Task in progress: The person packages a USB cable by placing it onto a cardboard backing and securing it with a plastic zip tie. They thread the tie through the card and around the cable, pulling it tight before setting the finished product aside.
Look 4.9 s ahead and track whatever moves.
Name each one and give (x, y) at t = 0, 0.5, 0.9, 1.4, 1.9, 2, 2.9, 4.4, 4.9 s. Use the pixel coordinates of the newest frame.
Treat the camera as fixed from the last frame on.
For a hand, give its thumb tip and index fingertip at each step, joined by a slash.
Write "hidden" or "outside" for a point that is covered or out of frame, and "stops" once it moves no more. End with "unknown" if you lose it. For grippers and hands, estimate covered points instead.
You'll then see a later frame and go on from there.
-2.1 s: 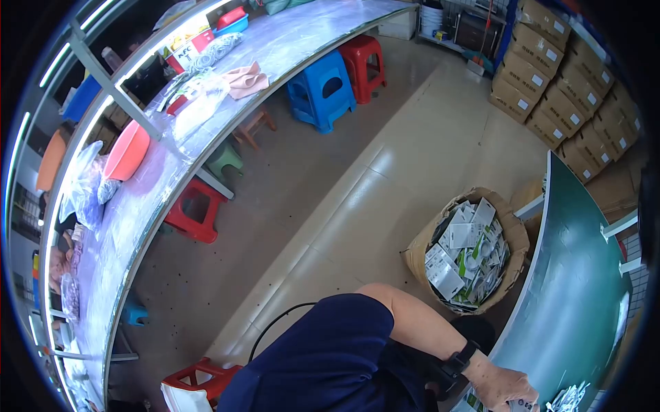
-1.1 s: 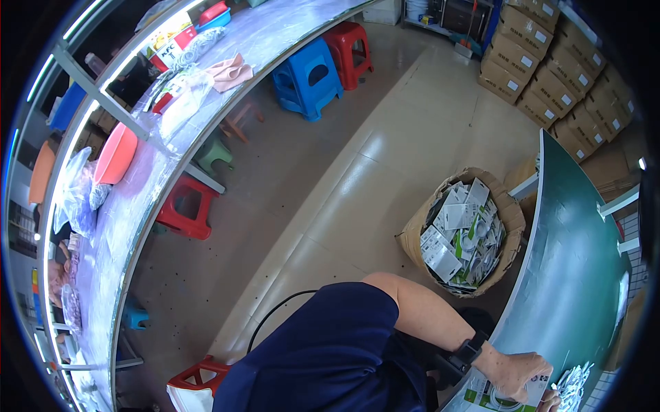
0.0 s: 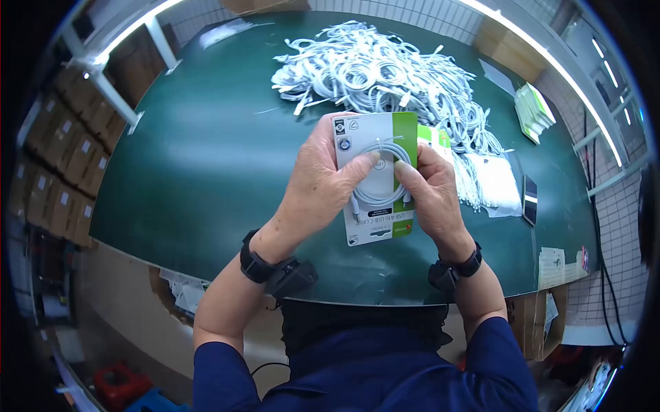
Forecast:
packaged cable on green-white card: (376, 178) (394, 176) (397, 170) (406, 168) (420, 166) (420, 168) (234, 99) stops
green-white cardboard backing card: (435, 141) (435, 141) (435, 141) (435, 141) (435, 141) (435, 141) (402, 144) (409, 142) (409, 142)
left hand: (372, 155)/(364, 127) (400, 154)/(397, 119) (415, 148)/(408, 116) (417, 148)/(412, 114) (409, 165)/(404, 150) (410, 164)/(407, 155) (265, 101)/(263, 102) (360, 83)/(360, 66) (442, 117)/(441, 95)
right hand: (397, 164)/(389, 151) (421, 164)/(416, 157) (423, 159)/(422, 155) (430, 156)/(430, 154) (437, 153)/(435, 147) (438, 155)/(436, 144) (429, 167)/(424, 161) (406, 186)/(395, 189) (408, 128)/(404, 124)

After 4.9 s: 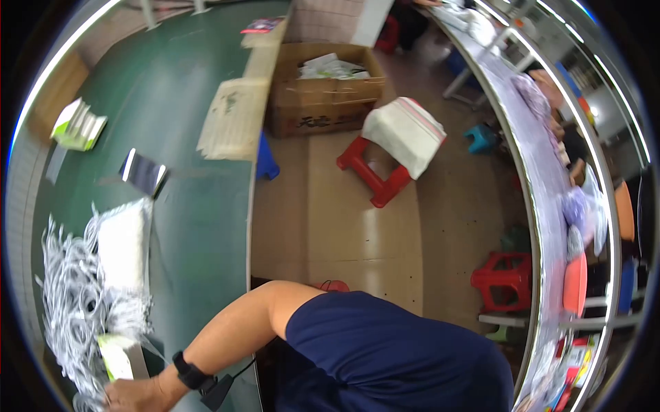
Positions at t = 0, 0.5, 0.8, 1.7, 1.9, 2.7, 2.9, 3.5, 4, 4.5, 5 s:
left hand: outside/(91, 411) outside outside outside outside outside outside outside outside outside outside
right hand: (119, 411)/(118, 409) (122, 407)/(123, 410) (126, 411)/outside outside (126, 403)/(132, 405) outside outside outside outside outside outside

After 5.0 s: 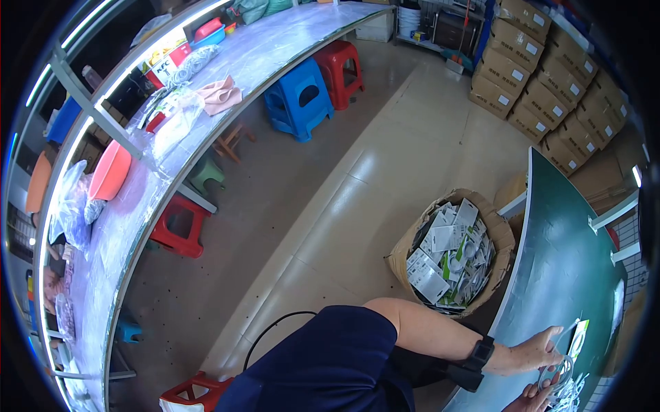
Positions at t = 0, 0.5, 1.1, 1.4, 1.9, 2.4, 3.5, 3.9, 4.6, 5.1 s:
coiled white USB cable: (557, 374) (544, 370) (524, 394) outside outside outside outside outside stops
left hand: (557, 358)/(561, 334) (544, 359)/(553, 358) (523, 392)/(527, 390) outside outside outside outside outside outside outside
right hand: (544, 387)/(552, 375) (534, 384)/(543, 371) (523, 404)/(528, 390) outside outside outside outside outside outside outside

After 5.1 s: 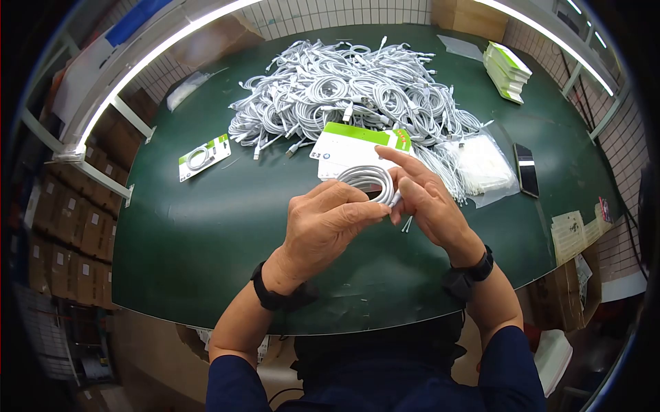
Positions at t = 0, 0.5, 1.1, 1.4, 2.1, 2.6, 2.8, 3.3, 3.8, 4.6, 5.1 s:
coiled white USB cable: (366, 188) (383, 207) (399, 181) (422, 150) (428, 143) (440, 131) (447, 126) (361, 197) (370, 183) (348, 222) (365, 184)
green-white cardboard backing card: (361, 147) (361, 147) (361, 147) (361, 147) (375, 156) (383, 145) (385, 132) (376, 174) (364, 221) (337, 242) (359, 190)
left hand: (378, 219)/(383, 209) (370, 222)/(383, 217) (379, 213)/(396, 210) (381, 186)/(387, 150) (381, 188)/(382, 131) (368, 151)/(382, 139) (361, 139)/(371, 128) (355, 235)/(355, 232) (356, 232)/(354, 227) (335, 253)/(346, 246) (361, 217)/(373, 207)
right hand: (397, 185)/(381, 152) (379, 234)/(376, 212) (412, 209)/(416, 191) (433, 174)/(437, 161) (433, 162)/(437, 152) (448, 148)/(450, 140) (456, 145)/(462, 137) (365, 225)/(369, 215) (371, 204)/(377, 197) (361, 250)/(360, 240) (375, 221)/(378, 206)

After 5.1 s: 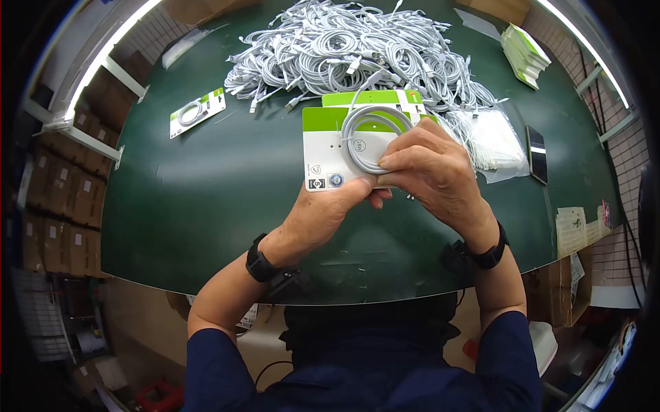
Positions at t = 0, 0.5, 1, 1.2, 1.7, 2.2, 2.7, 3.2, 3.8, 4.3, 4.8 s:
coiled white USB cable: (376, 139) (370, 148) (373, 155) (374, 160) (370, 162) (370, 163) (368, 156) (336, 115) (332, 132) (340, 147) (428, 246)
green-white cardboard backing card: (366, 147) (357, 154) (364, 161) (364, 166) (360, 166) (358, 162) (361, 152) (344, 118) (341, 134) (346, 138) (409, 229)
white plastic zip tie: hidden hidden hidden hidden hidden hidden hidden (420, 180) (414, 177) (432, 150) (449, 134)
left hand: (369, 177)/(382, 167) (368, 159)/(372, 160) (365, 152)/(368, 155) (365, 154)/(369, 160) (365, 160)/(365, 154) (363, 161)/(363, 148) (357, 155)/(350, 146) (327, 114)/(315, 100) (325, 130)/(312, 116) (333, 146)/(322, 135) (390, 244)/(400, 214)
right hand: (384, 183)/(390, 165) (372, 193)/(374, 177) (381, 195)/(375, 177) (383, 197)/(379, 182) (380, 200)/(374, 186) (377, 205)/(373, 187) (379, 201)/(378, 179) (441, 173)/(435, 160) (423, 172)/(429, 168) (443, 156)/(440, 149) (453, 142)/(452, 132)

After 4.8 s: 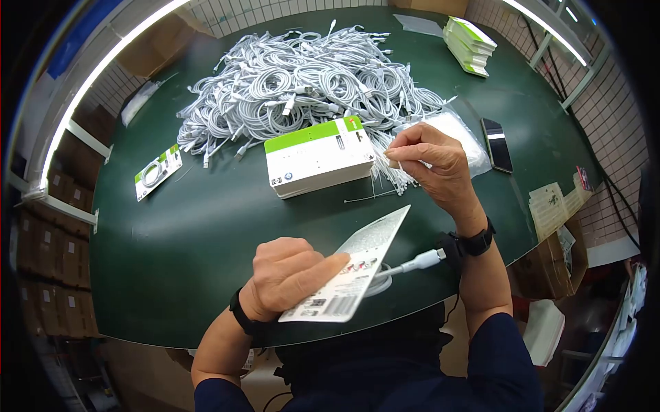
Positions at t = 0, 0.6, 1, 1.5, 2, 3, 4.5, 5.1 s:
coiled white USB cable: (377, 280) (426, 300) (424, 312) (424, 310) (421, 307) (319, 213) (314, 160) (328, 166)
green-white cardboard backing card: (351, 271) (366, 290) (366, 300) (365, 301) (363, 299) (300, 198) (306, 158) (318, 162)
white plastic zip tie: (384, 161) (394, 196) (370, 240) (363, 241) (363, 253) (301, 255) (314, 231) (333, 217)
left hand: (340, 284)/(342, 256) (345, 291)/(361, 275) (349, 304)/(365, 288) (348, 305)/(362, 287) (344, 302)/(353, 285) (307, 217)/(299, 203) (304, 165)/(294, 159) (316, 170)/(314, 165)
right hand: (393, 165)/(388, 156) (379, 201)/(376, 194) (360, 257)/(365, 246) (353, 256)/(360, 246) (352, 268)/(354, 261) (400, 164)/(405, 150) (328, 242)/(315, 236) (334, 200)/(330, 196)

